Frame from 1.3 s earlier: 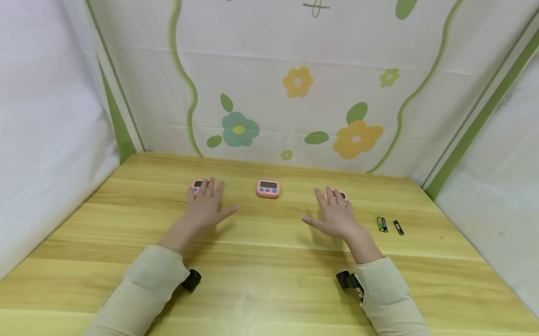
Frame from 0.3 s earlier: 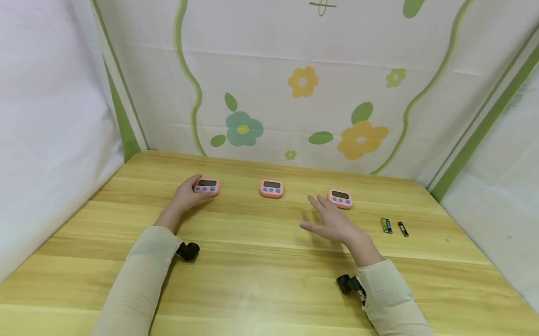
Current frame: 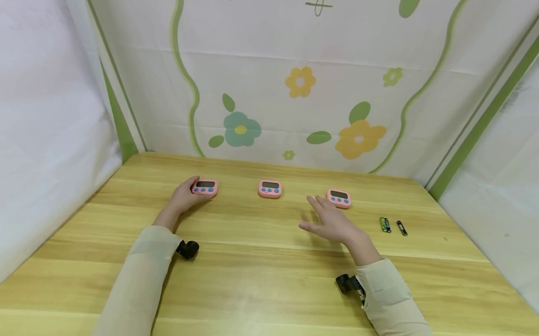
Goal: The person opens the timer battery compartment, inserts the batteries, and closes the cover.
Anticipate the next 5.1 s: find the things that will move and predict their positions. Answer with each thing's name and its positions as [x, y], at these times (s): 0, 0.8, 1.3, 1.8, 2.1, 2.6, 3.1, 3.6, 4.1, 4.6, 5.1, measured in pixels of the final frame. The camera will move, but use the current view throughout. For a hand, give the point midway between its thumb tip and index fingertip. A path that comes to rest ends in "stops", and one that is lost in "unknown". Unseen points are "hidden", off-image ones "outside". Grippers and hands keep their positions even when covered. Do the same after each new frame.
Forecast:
pink digital timer: [205, 188] [209, 191] [214, 193] [232, 193] [249, 199] [264, 206] [269, 212] [273, 215] [274, 214] [274, 211] [272, 209]
left hand: [202, 186] [205, 192] [212, 194] [230, 196] [248, 201] [262, 209] [267, 214] [272, 215] [269, 213] [268, 209] [267, 209]
right hand: [304, 212] [303, 211] [304, 205] [304, 200] [301, 201] [292, 206] [282, 211] [278, 215] [278, 213] [281, 208] [282, 206]

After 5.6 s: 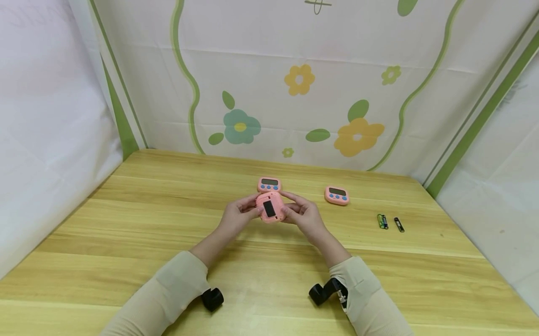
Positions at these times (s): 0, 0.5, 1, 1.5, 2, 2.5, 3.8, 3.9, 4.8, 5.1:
pink digital timer: [270, 207] [270, 211] [273, 214] [273, 217] stops
pink battery cover: [280, 205] [279, 212] [282, 213] [283, 216] [284, 218] [283, 220] [284, 222] [284, 221] [285, 218] [287, 216]
left hand: [261, 203] [261, 202] [266, 208] [267, 212] stops
right hand: [281, 201] [277, 206] [281, 207] [279, 210] [279, 212] [278, 214] [278, 215] [278, 214] [282, 210] [287, 207]

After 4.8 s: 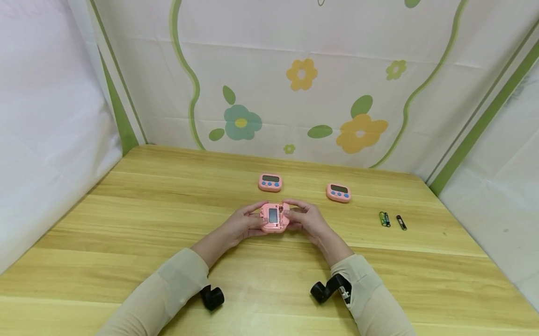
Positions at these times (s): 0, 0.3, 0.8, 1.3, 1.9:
pink battery cover: [286, 216] [289, 214] [290, 210] [288, 208] [293, 202]
right hand: [284, 208] [288, 205] [294, 203] [294, 202] [301, 200]

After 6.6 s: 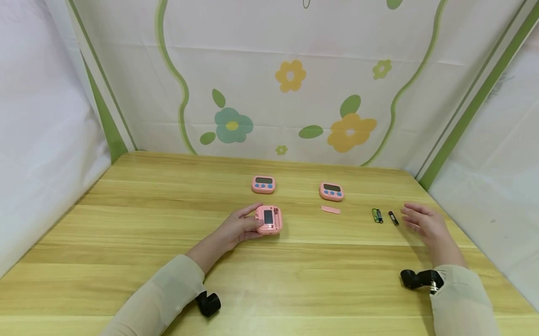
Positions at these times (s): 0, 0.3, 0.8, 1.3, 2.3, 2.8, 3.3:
black AAA battery: [393, 217] [393, 217] [393, 217] [393, 217] [391, 217] [393, 215] [393, 205]
right hand: [409, 209] [407, 214] [399, 217] [397, 218] [398, 221] [401, 219] [398, 209]

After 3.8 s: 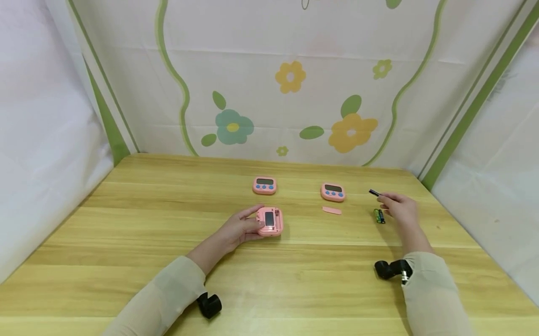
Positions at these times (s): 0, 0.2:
black AAA battery: [376, 193] [363, 191]
right hand: [380, 196] [368, 192]

